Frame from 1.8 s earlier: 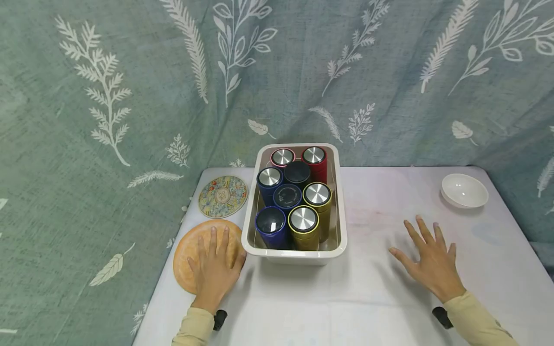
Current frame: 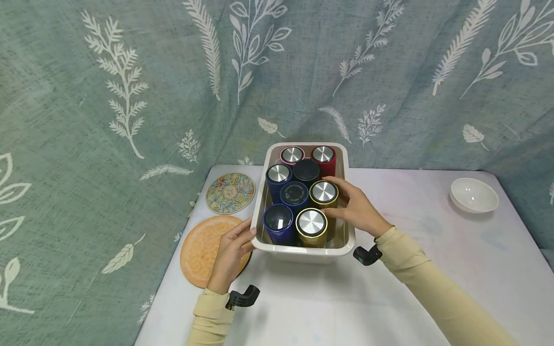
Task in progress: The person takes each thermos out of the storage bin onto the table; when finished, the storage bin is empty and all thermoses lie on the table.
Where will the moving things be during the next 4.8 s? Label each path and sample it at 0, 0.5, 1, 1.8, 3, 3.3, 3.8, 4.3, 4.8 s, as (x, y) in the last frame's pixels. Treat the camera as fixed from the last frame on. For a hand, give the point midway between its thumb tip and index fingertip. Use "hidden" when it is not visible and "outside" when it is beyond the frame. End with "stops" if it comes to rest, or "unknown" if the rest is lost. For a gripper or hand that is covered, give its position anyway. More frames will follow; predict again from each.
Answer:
gold thermos with silver lid: (325, 202) (325, 202) (331, 203) (335, 195) (385, 169) (405, 168) (423, 182) (434, 175) (434, 178)
right hand: (311, 195) (311, 195) (315, 196) (323, 183) (388, 154) (406, 153) (419, 163) (432, 156) (433, 157)

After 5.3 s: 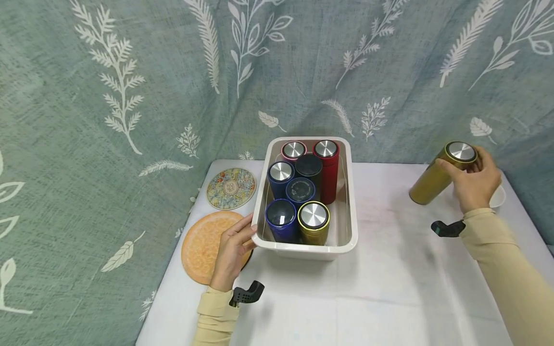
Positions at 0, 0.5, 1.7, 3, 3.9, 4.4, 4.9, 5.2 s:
right hand: (441, 152) (441, 150) (448, 149) (372, 174) (312, 215) (301, 216) stops

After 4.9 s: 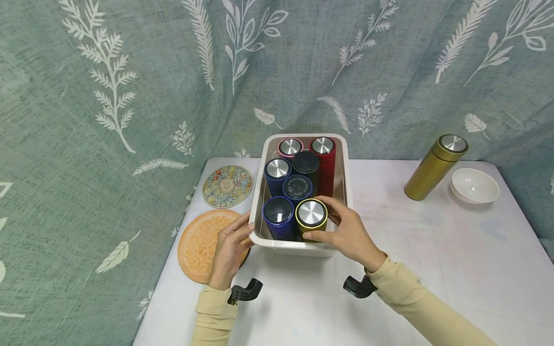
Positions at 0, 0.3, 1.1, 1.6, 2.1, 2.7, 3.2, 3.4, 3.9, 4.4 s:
gold thermos with silver lid: (312, 221) (312, 221) (312, 222) (312, 220) (313, 216) (324, 206) (339, 197) (346, 193) (368, 184) (388, 176)
right hand: (298, 217) (298, 218) (299, 217) (300, 215) (302, 208) (314, 198) (332, 189) (341, 186) (366, 176) (388, 163)

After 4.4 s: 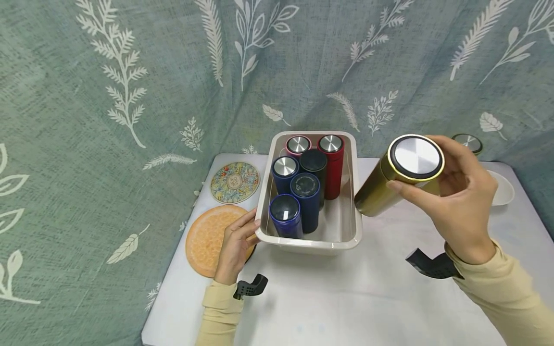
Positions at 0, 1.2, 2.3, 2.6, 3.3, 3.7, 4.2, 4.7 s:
gold thermos with silver lid: (398, 176) (399, 188) (403, 168) stops
right hand: (399, 163) (394, 165) (403, 149) stops

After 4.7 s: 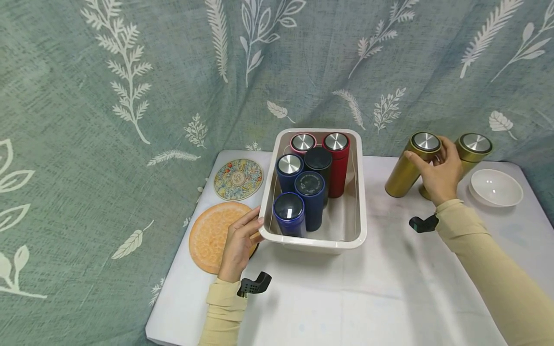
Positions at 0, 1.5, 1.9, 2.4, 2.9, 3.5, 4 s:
right hand: (408, 144) (423, 142) (420, 139) (387, 158) (352, 183) (314, 210) (298, 215)

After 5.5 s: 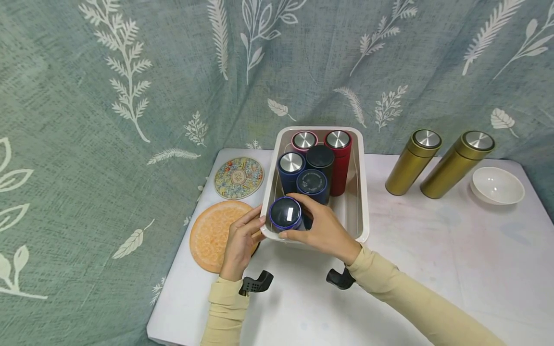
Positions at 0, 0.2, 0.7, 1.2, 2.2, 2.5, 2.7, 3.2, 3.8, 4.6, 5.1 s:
glossy blue thermos with black lid: (287, 217) (287, 216) (288, 216) (293, 217) (310, 209) (316, 207) (323, 205) (347, 198) (388, 173) (407, 166) (393, 178)
right hand: (272, 215) (271, 215) (272, 216) (277, 216) (298, 205) (305, 203) (314, 202) (338, 190) (387, 161) (397, 150) (381, 156)

